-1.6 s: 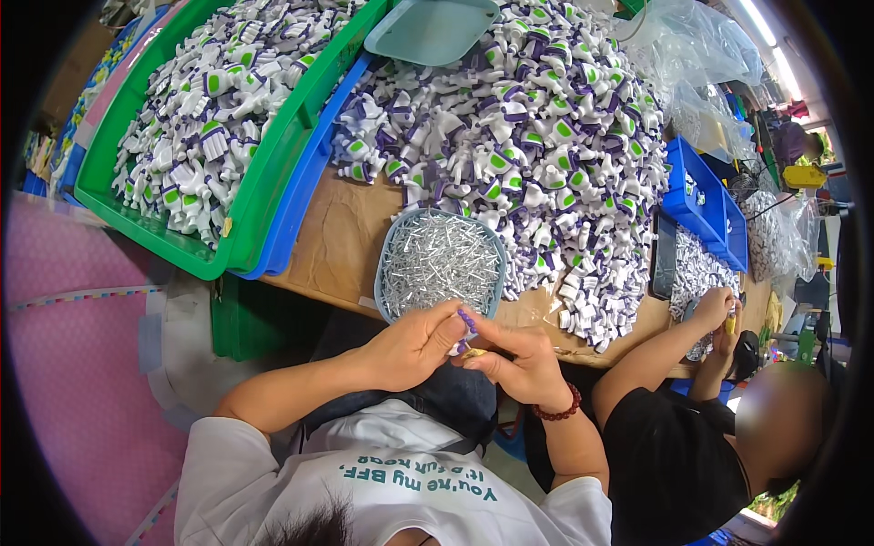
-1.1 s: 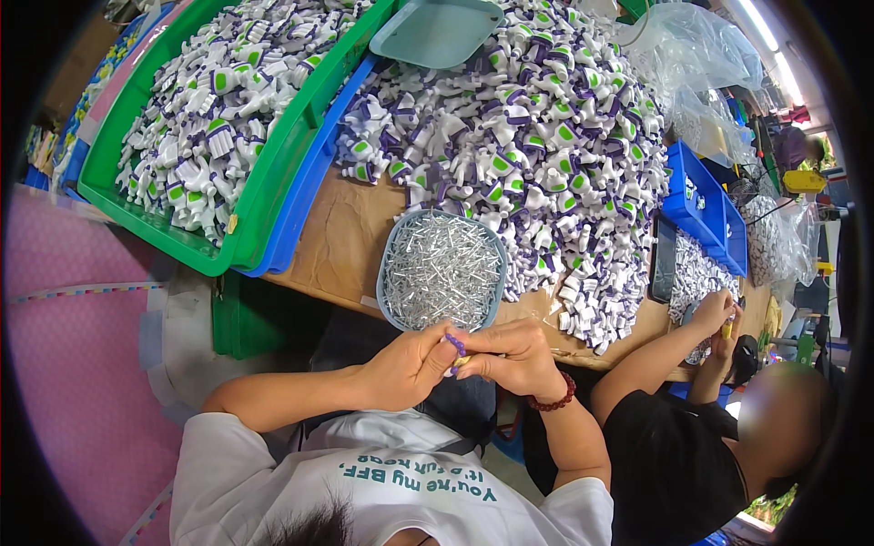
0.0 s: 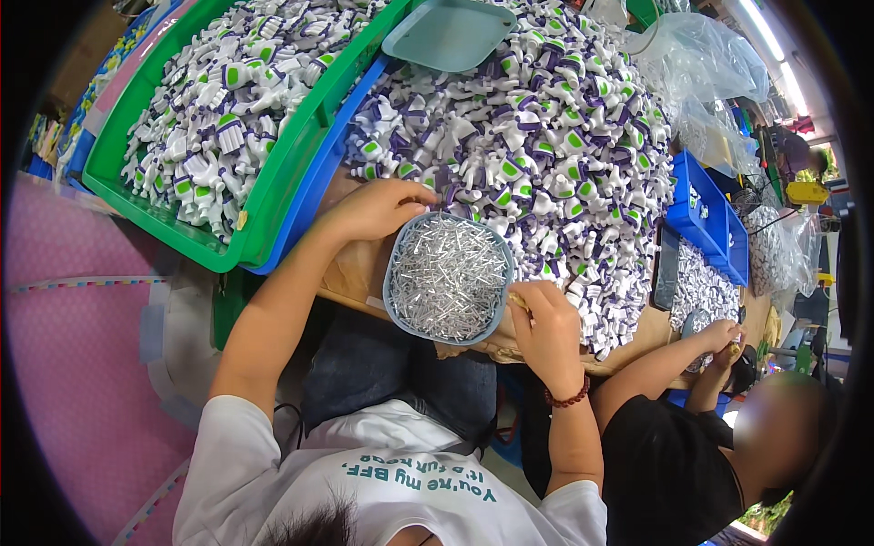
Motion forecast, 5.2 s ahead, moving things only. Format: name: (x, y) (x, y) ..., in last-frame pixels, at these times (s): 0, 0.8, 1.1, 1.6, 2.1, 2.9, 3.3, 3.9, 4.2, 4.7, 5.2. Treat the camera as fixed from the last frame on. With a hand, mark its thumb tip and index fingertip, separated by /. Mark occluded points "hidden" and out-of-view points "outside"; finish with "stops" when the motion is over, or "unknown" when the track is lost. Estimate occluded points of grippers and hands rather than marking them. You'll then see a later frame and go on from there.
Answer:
small yellow-handled tool: (518, 302) (529, 293) (565, 297) (523, 314) (536, 320) (526, 309) (570, 320) (561, 336) (556, 361) (516, 347) (508, 357)
white and purple toy hand: hidden (383, 178) (448, 258) (475, 283) (474, 286) (466, 288) (480, 309) (481, 312) (477, 318) stops
thin white toy finger piece: hidden hidden hidden hidden hidden hidden (518, 310) (503, 314) (498, 321) hidden hidden
left hand: (421, 213)/(431, 200) (368, 173)/(380, 163) (445, 244)/(452, 237) (476, 290)/(488, 270) (476, 299)/(486, 278) (466, 299)/(474, 278) (477, 315)/(485, 298) (472, 310)/(486, 308) (469, 317)/(480, 308) (474, 330)/(493, 312) (470, 346)/(478, 333)
right hand: (517, 305)/(516, 292) (508, 293)/(502, 270) (524, 289)/(518, 279) (502, 301)/(501, 291) (496, 304)/(502, 284) (529, 313)/(531, 296) (522, 319)/(524, 303) (509, 329)/(512, 318) (507, 339)/(509, 333) (505, 331)/(499, 310) (508, 342)/(500, 318)

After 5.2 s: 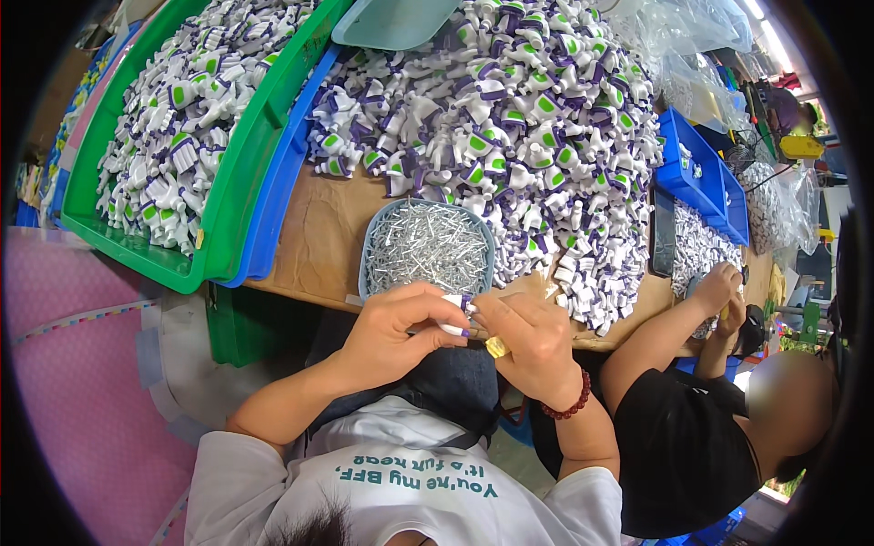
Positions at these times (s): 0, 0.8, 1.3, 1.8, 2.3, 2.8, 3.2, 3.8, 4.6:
small yellow-handled tool: (496, 347) (494, 355) (560, 284) (576, 299) (547, 301) (544, 308) (535, 312) (521, 307) (465, 344)
white and purple toy hand: (456, 313) (459, 309) (447, 294) (453, 300) (455, 298) (458, 300) (455, 308) (447, 294) (455, 316)
wide white toy fingers piece: hidden hidden hidden (537, 275) (488, 283) (481, 293) (473, 306) hidden hidden
left hand: (453, 339)/(460, 324) (459, 326)/(465, 313) (445, 298)/(457, 279) (445, 297)/(457, 287) (444, 294)/(454, 286) (445, 296)/(454, 287) (456, 312)/(457, 296) (444, 295)/(457, 304) (452, 293)/(459, 331)
right hand: (495, 330)/(482, 306) (493, 335)/(482, 304) (563, 289)/(562, 275) (544, 283)/(548, 253) (492, 297)/(496, 277) (491, 306)/(493, 293) (485, 309)/(485, 301) (492, 314)/(487, 259) (451, 365)/(452, 275)

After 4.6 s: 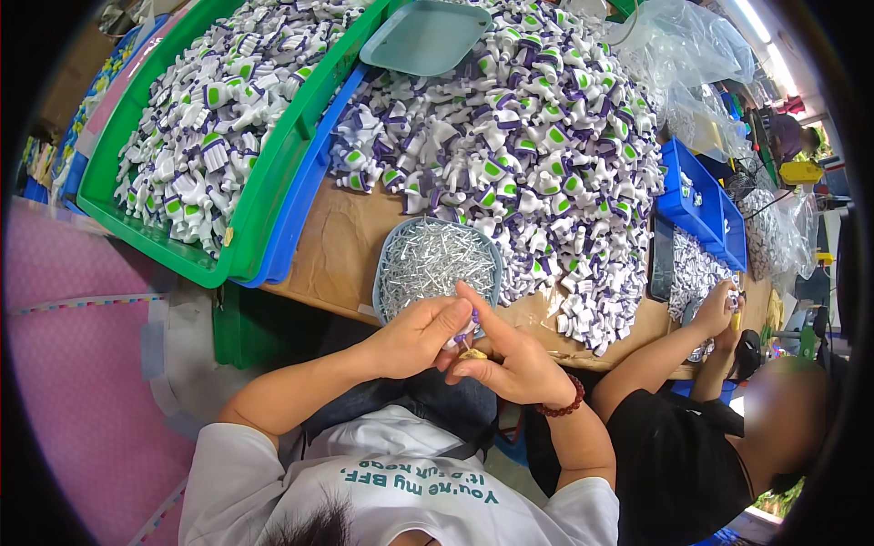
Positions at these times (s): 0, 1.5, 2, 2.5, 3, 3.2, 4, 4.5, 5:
small yellow-handled tool: (472, 354) (529, 292) (518, 309) (473, 303) (491, 304) (496, 314) (521, 314) (512, 320) (562, 303)
white and purple toy hand: hidden hidden hidden hidden (417, 264) (459, 319) (455, 296) (455, 304) (436, 282)
left hand: (464, 305)/(467, 342) (276, 159)/(340, 149) (360, 195)/(363, 179) (416, 204)/(416, 192) (412, 271)/(425, 242) (450, 326)/(465, 309) (449, 299)/(453, 282) (456, 313)/(457, 290) (430, 285)/(437, 264)
right hand: (458, 373)/(463, 290) (521, 297)/(501, 287) (505, 317)/(503, 301) (471, 310)/(473, 299) (482, 309)/(483, 300) (486, 315)/(486, 306) (486, 313)/(484, 300) (476, 317)/(480, 303) (551, 303)/(551, 297)

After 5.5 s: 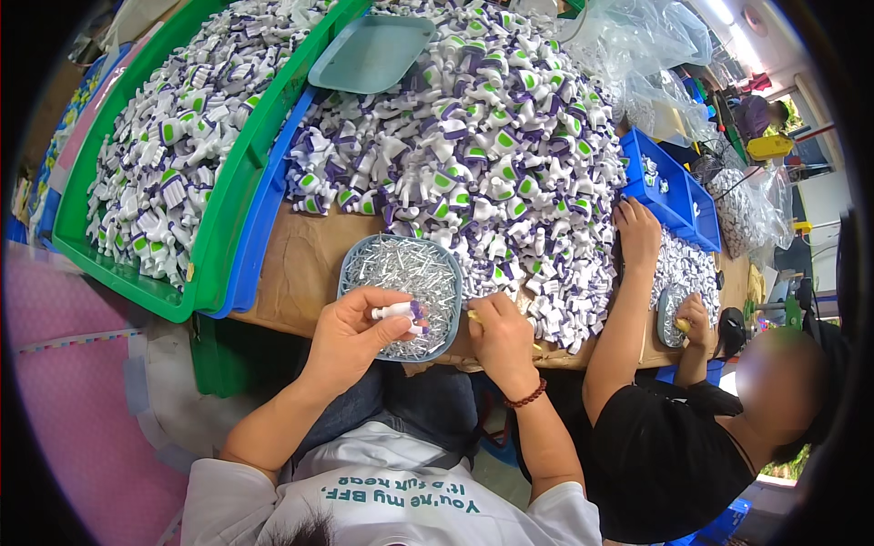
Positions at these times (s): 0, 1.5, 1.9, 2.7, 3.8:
small yellow-handled tool: (474, 315) (462, 376) (472, 360) (466, 378) (545, 294)
white and purple toy hand: (400, 315) (419, 333) (428, 349) (425, 337) (414, 321)
left hand: (401, 321)/(404, 300) (411, 332)/(423, 323) (431, 373)/(443, 342) (419, 351)/(428, 337) (410, 323)/(423, 305)
right hand: (477, 318)/(478, 310) (460, 355)/(446, 329) (461, 352)/(451, 337) (452, 360)/(444, 341) (532, 293)/(529, 273)

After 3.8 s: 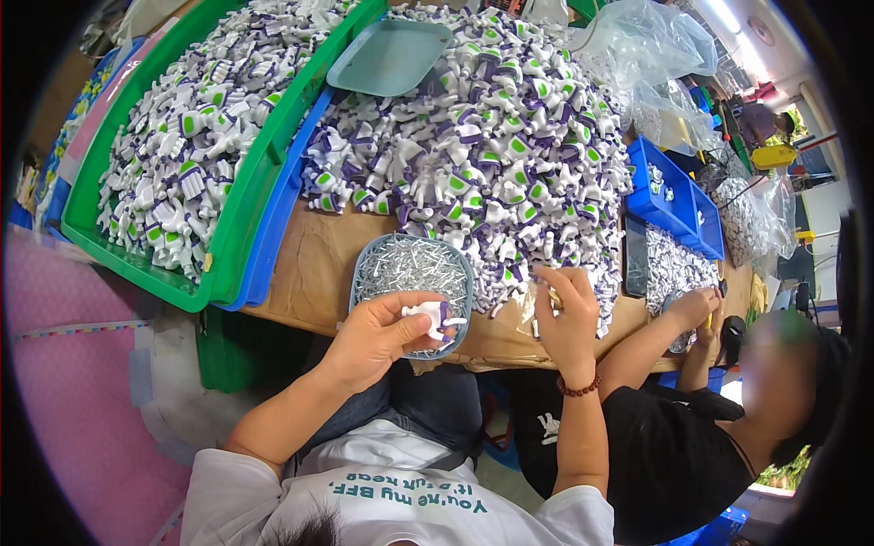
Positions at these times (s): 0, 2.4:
small yellow-handled tool: (554, 296) (481, 331)
left hand: (425, 320)/(438, 303) (430, 337)/(428, 320)
right hand: (542, 295)/(540, 276) (452, 328)/(452, 320)

